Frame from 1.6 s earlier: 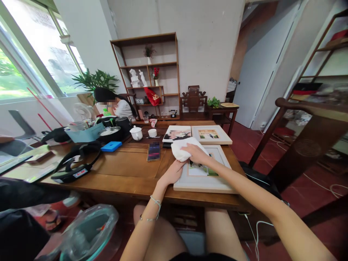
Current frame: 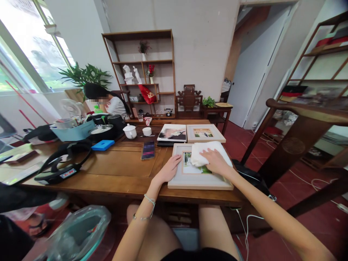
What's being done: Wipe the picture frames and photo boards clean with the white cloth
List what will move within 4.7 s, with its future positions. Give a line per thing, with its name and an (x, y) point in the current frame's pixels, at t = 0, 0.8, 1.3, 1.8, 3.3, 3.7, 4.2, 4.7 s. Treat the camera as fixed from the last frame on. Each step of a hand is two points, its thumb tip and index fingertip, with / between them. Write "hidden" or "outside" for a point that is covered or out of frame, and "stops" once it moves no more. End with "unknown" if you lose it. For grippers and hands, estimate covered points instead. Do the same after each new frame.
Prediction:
white cloth: (209, 154) (205, 152) (200, 173) (209, 154) (202, 162) (201, 154) (203, 168) (212, 160)
right hand: (210, 164)/(200, 154) (206, 162)/(196, 151) (210, 181)/(191, 173) (207, 163)/(199, 152) (207, 173)/(195, 161) (200, 163)/(192, 153) (212, 176)/(195, 167) (211, 168)/(207, 164)

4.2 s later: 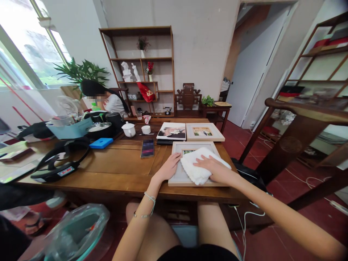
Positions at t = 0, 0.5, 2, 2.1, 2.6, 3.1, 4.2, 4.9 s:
white cloth: (202, 165) (211, 157) (200, 161) (195, 166) (211, 155) (184, 145) (205, 157) (203, 176)
right hand: (211, 174)/(194, 165) (210, 166)/(206, 162) (195, 172)/(192, 162) (190, 177)/(186, 168) (214, 165)/(202, 155) (187, 152)/(177, 145) (207, 167)/(198, 154) (207, 187)/(193, 176)

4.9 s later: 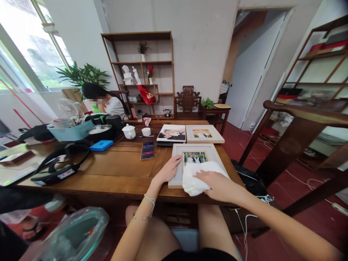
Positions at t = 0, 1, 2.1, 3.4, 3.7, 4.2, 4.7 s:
white cloth: (203, 178) (199, 177) (195, 179) (199, 168) (205, 146) (198, 172) (208, 160)
right hand: (207, 189)/(193, 178) (208, 188)/(192, 179) (203, 190)/(188, 180) (203, 179)/(192, 170) (206, 154)/(198, 145) (196, 181)/(193, 177) (211, 170)/(198, 161)

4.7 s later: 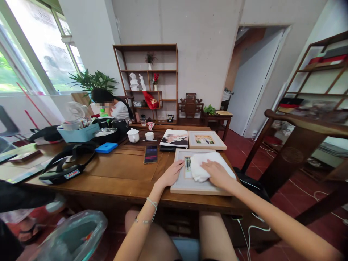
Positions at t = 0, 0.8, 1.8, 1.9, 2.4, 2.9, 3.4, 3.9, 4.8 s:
white cloth: (210, 166) (209, 179) (206, 183) (205, 179) (206, 150) (205, 188) (209, 166) (194, 184) (198, 148)
right hand: (213, 176)/(201, 166) (212, 188)/(199, 180) (211, 194)/(197, 185) (209, 190)/(195, 181) (205, 157)/(198, 147) (209, 202)/(192, 187) (207, 176)/(200, 163) (191, 198)/(178, 184) (199, 156)/(191, 149)

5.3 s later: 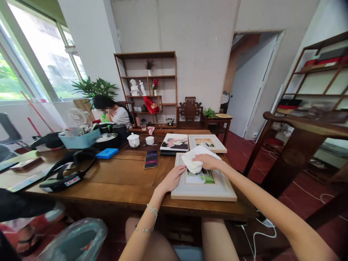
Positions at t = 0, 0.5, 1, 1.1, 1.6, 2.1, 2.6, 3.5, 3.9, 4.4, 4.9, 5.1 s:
white cloth: (198, 158) (215, 158) (204, 176) (209, 165) (208, 163) (207, 180) (210, 170) (208, 153) (206, 169) (206, 180) (204, 157) (205, 175)
right hand: (203, 164)/(193, 163) (219, 169)/(210, 159) (210, 188)/(197, 175) (212, 176)/(202, 164) (208, 171)/(200, 166) (211, 193)/(198, 178) (211, 180)/(203, 171) (211, 162)/(203, 152) (208, 177)/(198, 171) (215, 193)/(198, 179) (204, 167)/(195, 157) (206, 184)/(195, 176)

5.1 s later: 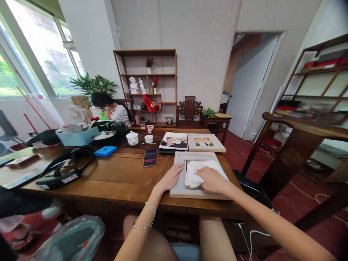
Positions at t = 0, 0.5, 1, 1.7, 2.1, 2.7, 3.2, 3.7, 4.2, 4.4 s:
white cloth: (204, 174) (205, 169) (193, 186) (210, 155) (184, 156) (214, 158) (207, 175) (208, 154) (201, 187) (202, 181)
right hand: (204, 183)/(194, 175) (204, 177)/(197, 170) (193, 197)/(185, 192) (213, 163)/(202, 156) (187, 163)/(178, 159) (219, 165)/(209, 162) (210, 187)/(199, 177) (206, 162)/(201, 152) (209, 202)/(193, 184) (209, 195)/(194, 179)

